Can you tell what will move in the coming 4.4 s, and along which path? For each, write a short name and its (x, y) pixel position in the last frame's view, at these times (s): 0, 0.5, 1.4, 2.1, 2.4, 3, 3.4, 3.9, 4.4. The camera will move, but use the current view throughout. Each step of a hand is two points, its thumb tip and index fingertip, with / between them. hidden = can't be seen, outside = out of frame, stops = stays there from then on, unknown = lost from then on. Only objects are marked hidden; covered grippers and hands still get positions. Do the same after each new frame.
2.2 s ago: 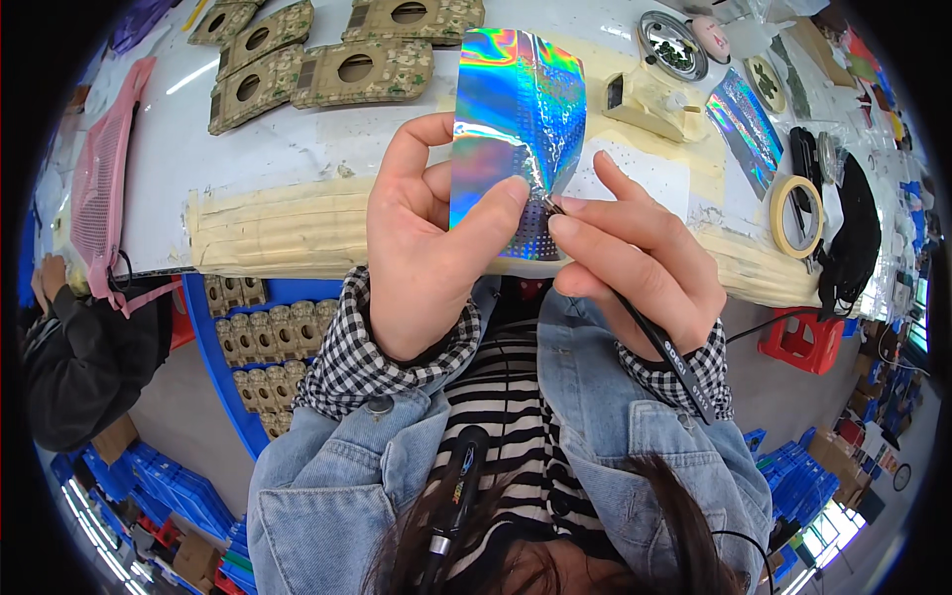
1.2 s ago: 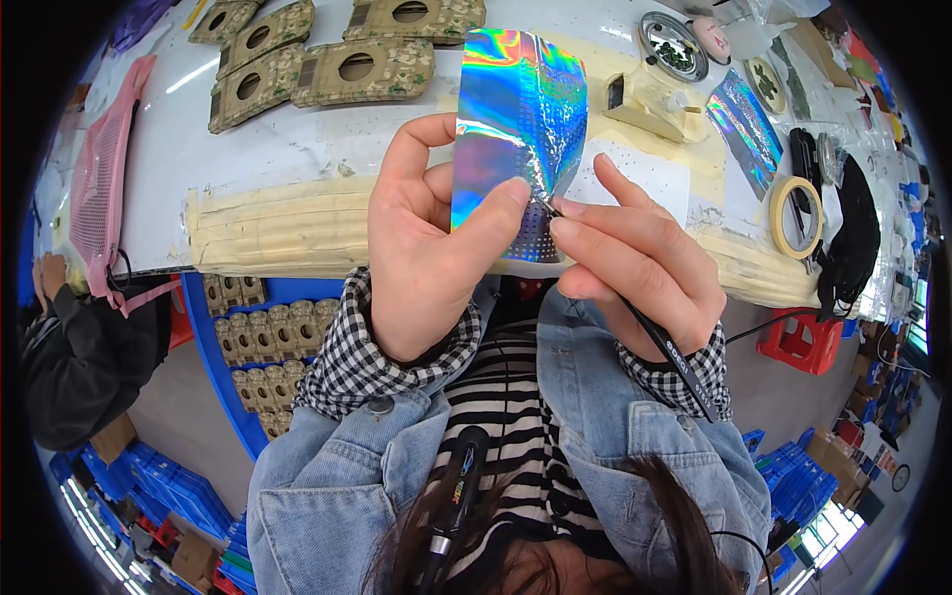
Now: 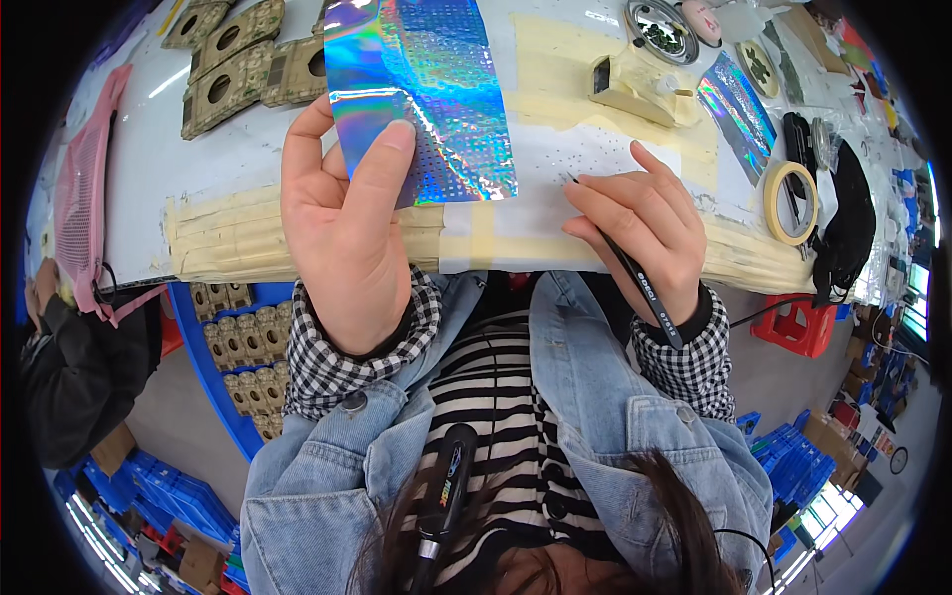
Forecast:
holographic sticker sheet: (422, 95) (473, 112) (477, 101) (476, 96) (468, 77) (513, 82) (501, 84) (500, 105) (483, 106)
black tweezers: (631, 266) (656, 319) (645, 317) (664, 346) (654, 310) (691, 341) (675, 334) (664, 328) (663, 327)
left hand: (388, 134)/(361, 88) (501, 165)/(443, 90) (486, 169)/(442, 82) (476, 147)/(444, 60) (473, 139)/(444, 52) (534, 167)/(486, 65) (541, 184)/(482, 71) (536, 187)/(486, 86) (530, 195)/(479, 93)
right hand: (571, 222)/(579, 191) (579, 323)/(579, 221) (545, 279)/(569, 209) (586, 303)/(643, 236) (565, 281)/(619, 202) (596, 309)/(629, 231) (586, 302)/(600, 226) (563, 302)/(581, 229) (565, 303)/(580, 229)

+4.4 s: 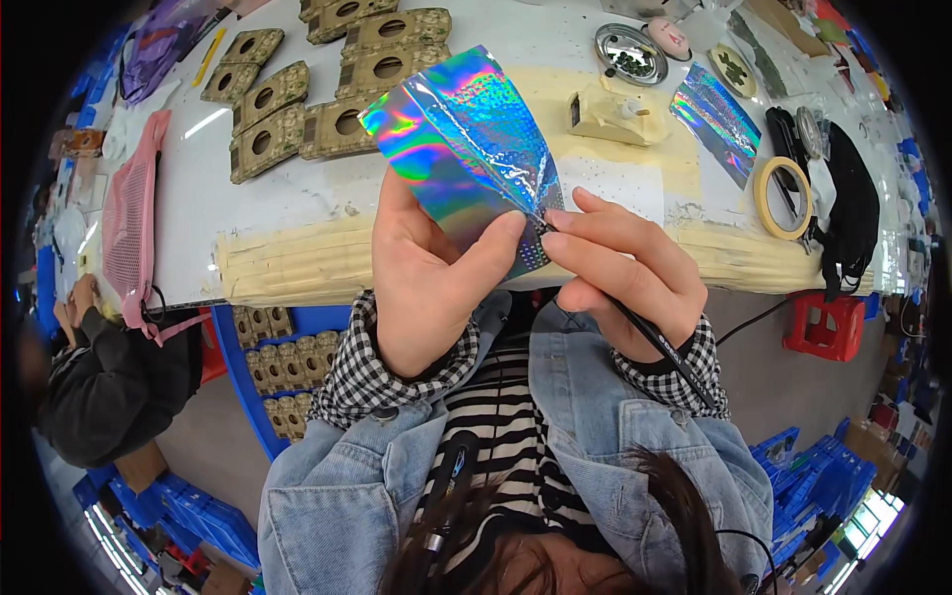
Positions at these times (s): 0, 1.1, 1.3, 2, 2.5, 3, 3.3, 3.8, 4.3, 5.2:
holographic sticker sheet: (470, 155) (466, 152) (467, 153) (475, 167) (476, 169) (467, 175) (447, 171) (417, 159) (422, 153) (452, 160)
black tweezers: (632, 317) (631, 309) (631, 308) (606, 327) (606, 326) (632, 324) (629, 310) (604, 289) (600, 275) (614, 297)
left hand: (513, 221)/(466, 144) (509, 219)/(461, 141) (508, 220)/(461, 140) (504, 211)/(480, 149) (504, 212)/(480, 150) (464, 198)/(448, 150) (433, 190)/(427, 145) (404, 178)/(401, 143) (413, 173)/(409, 134) (441, 187)/(426, 142)

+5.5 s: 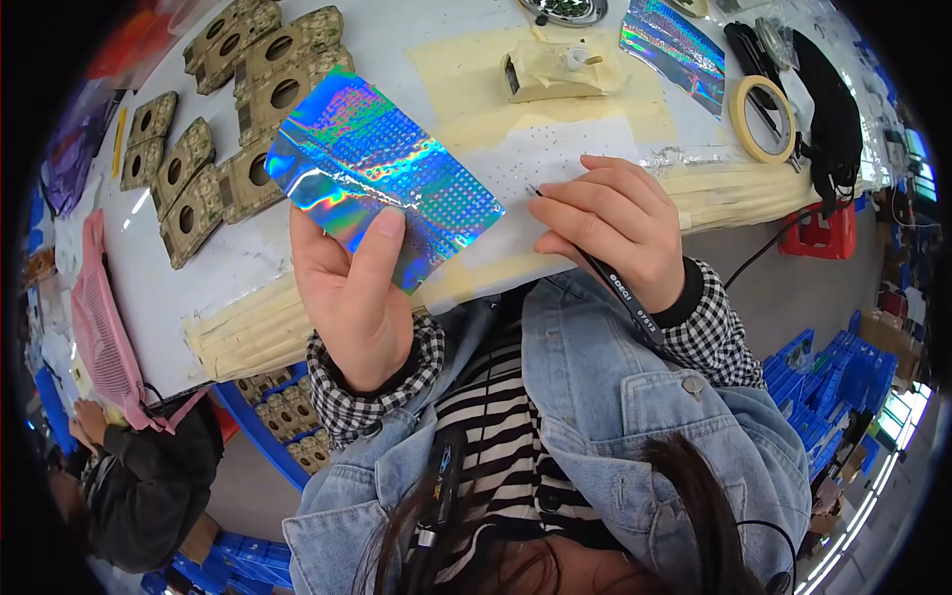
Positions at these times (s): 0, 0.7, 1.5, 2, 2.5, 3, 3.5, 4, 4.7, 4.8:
holographic sticker sheet: (382, 174) (377, 177) (386, 165) (402, 151) (386, 147) stops
black tweezers: (601, 269) (595, 275) (648, 271) (592, 281) (583, 283) (575, 285) (572, 290) (555, 302) stops
left hand: (373, 209)/(345, 164) (368, 200)/(344, 160) (404, 208)/(351, 153) (434, 212)/(372, 147) (432, 204)/(374, 147) (428, 203)/(370, 144) stops
right hand: (541, 244)/(546, 203) (550, 246)/(553, 213) (565, 255)/(569, 194) (500, 284)/(475, 216) unknown

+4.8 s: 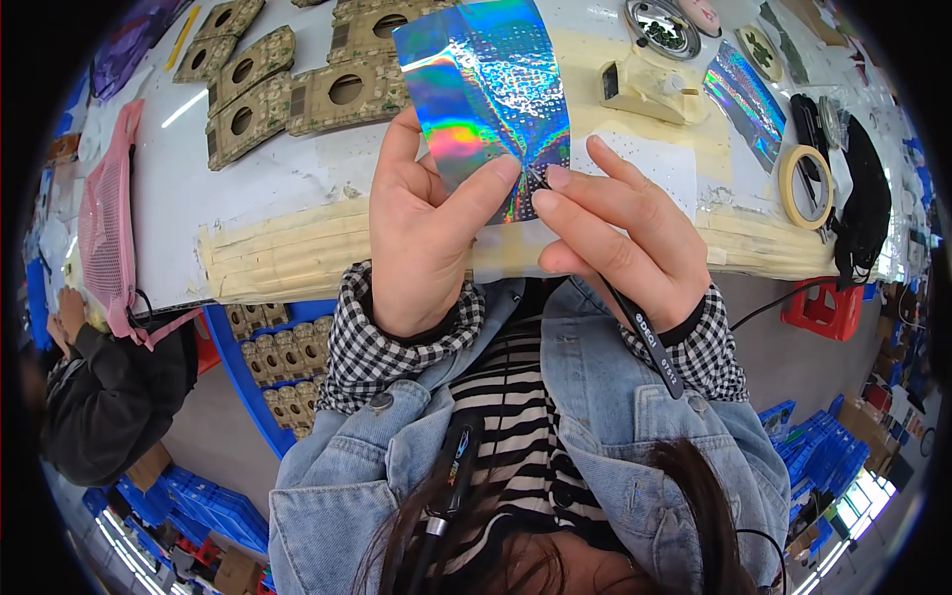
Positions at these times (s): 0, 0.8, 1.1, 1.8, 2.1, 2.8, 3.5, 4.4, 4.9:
black tweezers: (614, 292) (650, 292) (646, 290) (645, 289) (628, 289) (709, 226) (664, 265) (636, 286) (684, 288)
left hand: (514, 163)/(466, 98) (494, 156)/(451, 101) (485, 153)/(447, 102) (486, 152)/(447, 100) unknown
right hand: (537, 261)/(543, 200) (586, 262)/(593, 214) (594, 247)/(603, 210) (599, 248)/(608, 212) (593, 252)/(597, 219) (645, 215)/(645, 172) (611, 238)/(615, 205) (605, 244)/(619, 227) (626, 272)/(653, 225)

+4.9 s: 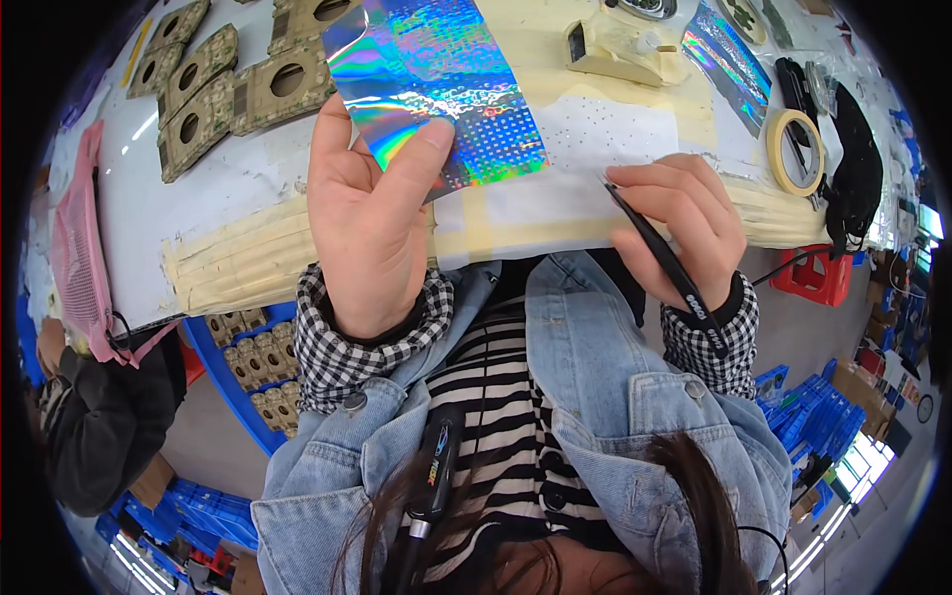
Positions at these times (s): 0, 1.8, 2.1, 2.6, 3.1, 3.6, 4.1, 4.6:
black tweezers: (671, 265) (630, 245) (633, 246) (628, 253) (604, 269) (615, 271) (640, 260) (632, 258)
left hand: (436, 135)/(395, 75) (477, 141)/(438, 83) (480, 146)/(440, 82) (485, 145)/(439, 78) (476, 139)/(432, 78) (479, 140)/(434, 78) (453, 129)/(406, 71) (437, 132)/(409, 77)
right hand: (605, 250)/(634, 196) (538, 202)/(531, 158) (533, 201)/(529, 155) (537, 202)/(535, 157) (529, 224)/(519, 175) (536, 214)/(531, 173) (588, 216)/(585, 188) (583, 216)/(582, 189)

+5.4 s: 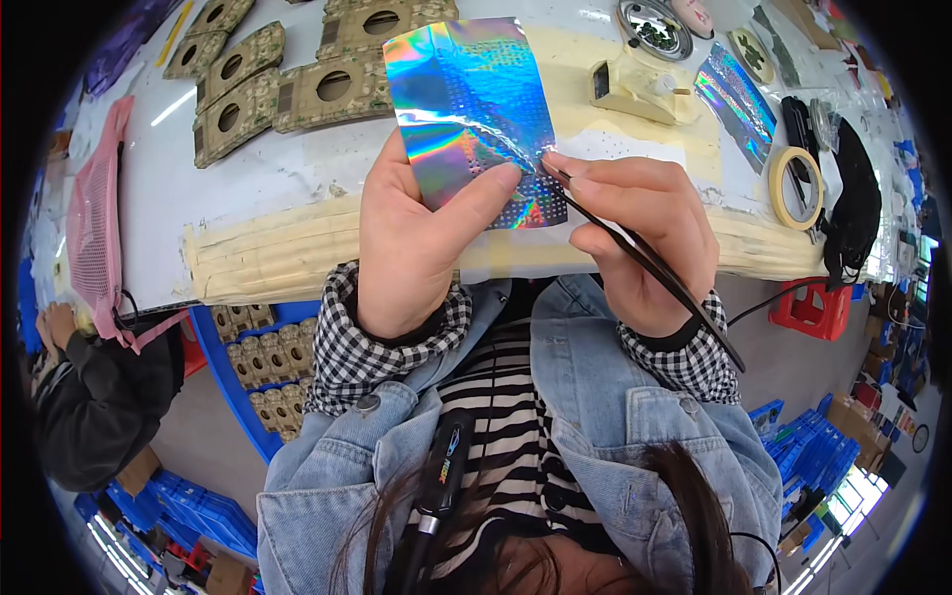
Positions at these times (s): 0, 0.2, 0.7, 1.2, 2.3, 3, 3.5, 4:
holographic sticker sheet: (474, 119) (474, 122) (469, 127) (462, 127) (463, 127) (465, 125) (453, 117) (456, 120)
black tweezers: (654, 262) (642, 272) (632, 278) (632, 279) (611, 298) (650, 265) (631, 294) (630, 287)
left hand: (510, 175)/(491, 124) (513, 176)/(492, 118) (511, 174)/(482, 114) (514, 176)/(478, 118) (511, 174)/(478, 114) (513, 176)/(479, 114) (477, 152)/(459, 102) (484, 160)/(452, 101)
right hand: (557, 234)/(575, 185) (558, 243)/(569, 197) (549, 241)/(555, 201) (547, 234)/(553, 199) (539, 244)/(541, 211) (557, 228)/(566, 195) (581, 245)/(589, 219) (583, 249)/(593, 217)

